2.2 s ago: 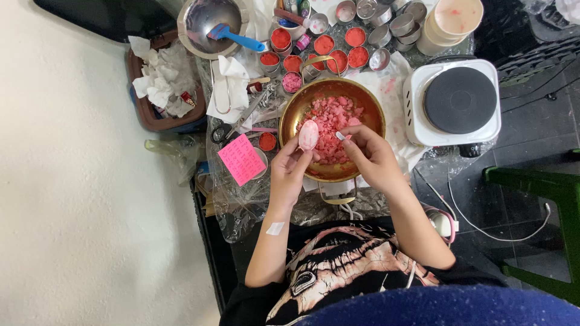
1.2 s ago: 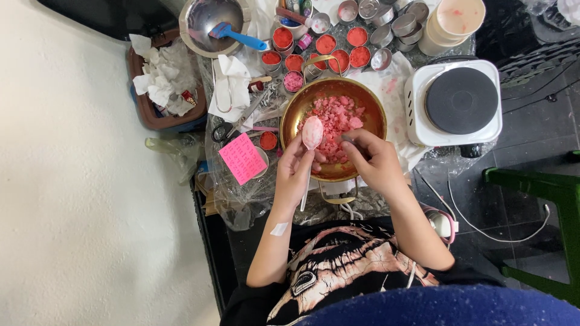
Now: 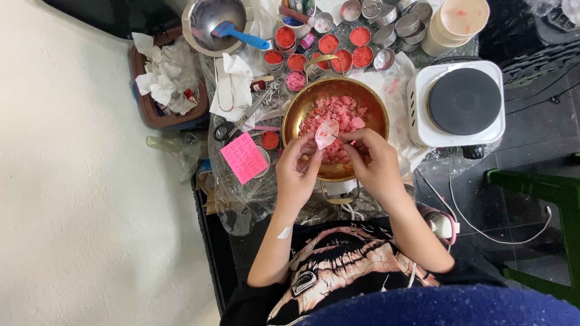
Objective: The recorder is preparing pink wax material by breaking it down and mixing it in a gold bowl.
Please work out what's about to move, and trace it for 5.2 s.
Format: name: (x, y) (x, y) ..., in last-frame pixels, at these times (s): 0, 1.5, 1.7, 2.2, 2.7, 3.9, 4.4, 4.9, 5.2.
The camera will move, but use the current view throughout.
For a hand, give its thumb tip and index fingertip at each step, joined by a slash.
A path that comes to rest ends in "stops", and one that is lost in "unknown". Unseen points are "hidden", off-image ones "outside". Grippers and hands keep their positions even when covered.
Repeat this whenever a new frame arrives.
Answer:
white plastic spoon: (321, 143) (322, 154) (322, 156) (327, 152) (327, 150) (331, 146) (325, 147) stops
small metal blade: (340, 139) (326, 152) (326, 154) (329, 152) (328, 151) (330, 146) (339, 137) (329, 141) (336, 137)
left hand: (320, 152)/(314, 132) (316, 153)/(321, 142) (316, 154)/(321, 145) (322, 153)/(326, 143) (322, 152)/(328, 147) (327, 152)/(328, 143) (321, 149)/(323, 136) stops
right hand: (345, 147)/(345, 136) (336, 162)/(338, 163) (333, 162)/(335, 162) (336, 157)/(342, 161) (334, 155)/(337, 161) (339, 150)/(339, 157) (350, 145)/(352, 141) (338, 149)/(343, 151) (345, 144)/(351, 147)

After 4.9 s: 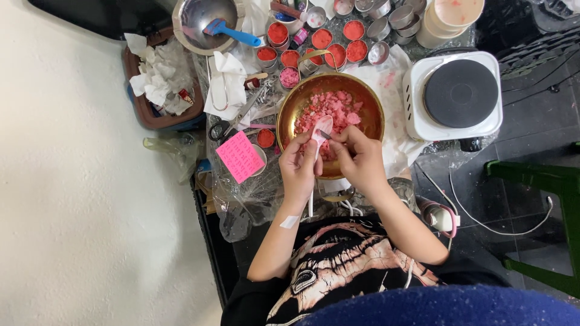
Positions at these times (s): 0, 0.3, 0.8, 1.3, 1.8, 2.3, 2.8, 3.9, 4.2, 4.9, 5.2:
small metal blade: (324, 135) (331, 131) (324, 138) (327, 132) (320, 136) (326, 135) (326, 133) (328, 138) (327, 138) (325, 142) (335, 144)
right hand: (334, 143)/(339, 145) (341, 138)/(346, 140) (331, 145)/(338, 145) (335, 139)/(343, 141) (330, 144)/(336, 144) (336, 143)/(343, 142) (337, 142)/(344, 143) (337, 146)/(346, 144) (336, 146)/(346, 144) (334, 148)/(341, 148) (340, 147)/(352, 149)

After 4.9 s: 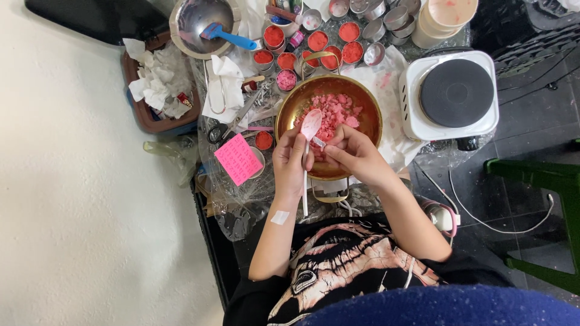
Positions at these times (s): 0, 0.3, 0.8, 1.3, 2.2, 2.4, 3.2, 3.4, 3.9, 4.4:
small metal blade: (319, 142) (328, 144) (347, 145) (349, 149) (349, 141) (348, 141) (350, 142) (346, 132) (338, 134) (328, 132)
left hand: (301, 136)/(306, 128) (299, 139)/(304, 128) (297, 139)/(303, 129) (298, 140)/(304, 130) (301, 139)/(308, 128) (301, 140)/(308, 129) (303, 139)/(309, 128) (302, 139)/(310, 128) (307, 140)/(318, 133) (311, 140)/(321, 123)
right hand: (328, 149)/(334, 148) (333, 147)/(345, 149) (337, 147)/(361, 149) (334, 149)/(356, 152) (338, 144)/(354, 145) (338, 145)/(354, 146) (339, 144)/(355, 145) (352, 135)/(356, 129) (344, 141)/(342, 135) (342, 142)/(341, 134)

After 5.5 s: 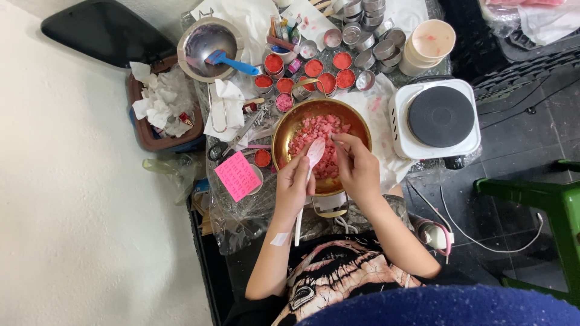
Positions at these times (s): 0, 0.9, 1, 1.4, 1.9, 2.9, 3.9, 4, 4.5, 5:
white plastic spoon: (309, 172) (250, 191) (251, 183) (250, 160) stops
small metal blade: (333, 137) (343, 138) (345, 133) (353, 136) (319, 133) hidden hidden hidden hidden hidden
gold bowl with handles: (322, 147) (322, 147) (322, 147) (322, 147) (322, 147) (322, 147) (332, 143) (335, 142) (436, 114) (462, 99)
left hand: (306, 158)/(313, 144) (243, 155)/(231, 135) (244, 149)/(226, 130) (277, 142)/(270, 126) (320, 169)/(315, 141) (275, 159)/(268, 155) (306, 193)/(310, 179) (305, 194)/(310, 180) (359, 122)/(372, 124) (358, 161)/(341, 131)
right hand: (339, 148)/(337, 138) (357, 157)/(337, 137) (360, 155)/(347, 124) (360, 152)/(361, 127) (326, 162)/(324, 128) (342, 152)/(347, 141) (374, 150)/(361, 133) (379, 143)/(378, 127) (483, 150)/(491, 135) (492, 172)/(511, 165)

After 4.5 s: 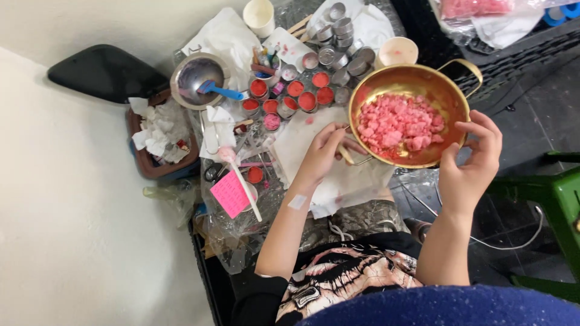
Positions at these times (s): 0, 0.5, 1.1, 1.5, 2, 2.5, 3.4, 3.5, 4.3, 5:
gold bowl with handles: (409, 116) (428, 101) stops
left hand: (340, 130)/(353, 131) (344, 167)/(326, 141) (327, 141)/(324, 123) (336, 123)/(332, 113) (334, 117)/(333, 107) (309, 145)/(307, 133) (318, 125)/(314, 124) (329, 118)/(327, 112) (310, 168)/(307, 155) (277, 160)/(269, 153)
right hand: (455, 144)/(458, 129) (472, 165)/(488, 156) (431, 166)/(461, 158) (427, 168)/(465, 156) (491, 159)/(518, 156) (326, 144)/(326, 134) (349, 143)/(350, 138) (381, 131)/(379, 126) (346, 145)/(346, 139) (281, 148)/(282, 144)

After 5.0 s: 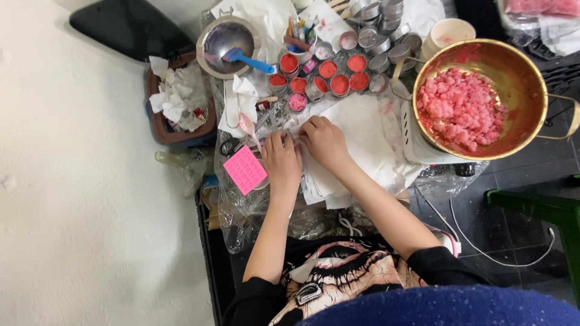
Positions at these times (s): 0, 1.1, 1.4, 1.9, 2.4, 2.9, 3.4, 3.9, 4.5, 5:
blue silicone spatula: (249, 61) (249, 61) (249, 61) (249, 61) (249, 61) (249, 61) (249, 61) (286, 62) (522, 129) outside
left hand: (297, 148)/(290, 139) (296, 147)/(292, 146) (301, 138)/(296, 136) (444, 121)/(445, 117) (438, 124)/(448, 117) (353, 158)/(353, 141) (281, 155)/(279, 143) (259, 129)/(251, 117) (464, 93)/(482, 59) (487, 103)/(496, 93)
right hand: (303, 136)/(305, 132) (490, 114)/(495, 102) (394, 126)/(397, 117) (525, 121)/(526, 109) (487, 127)/(494, 111) (406, 138)/(437, 105) (287, 107)/(295, 78) (317, 82)/(312, 72) outside/(556, 155) outside

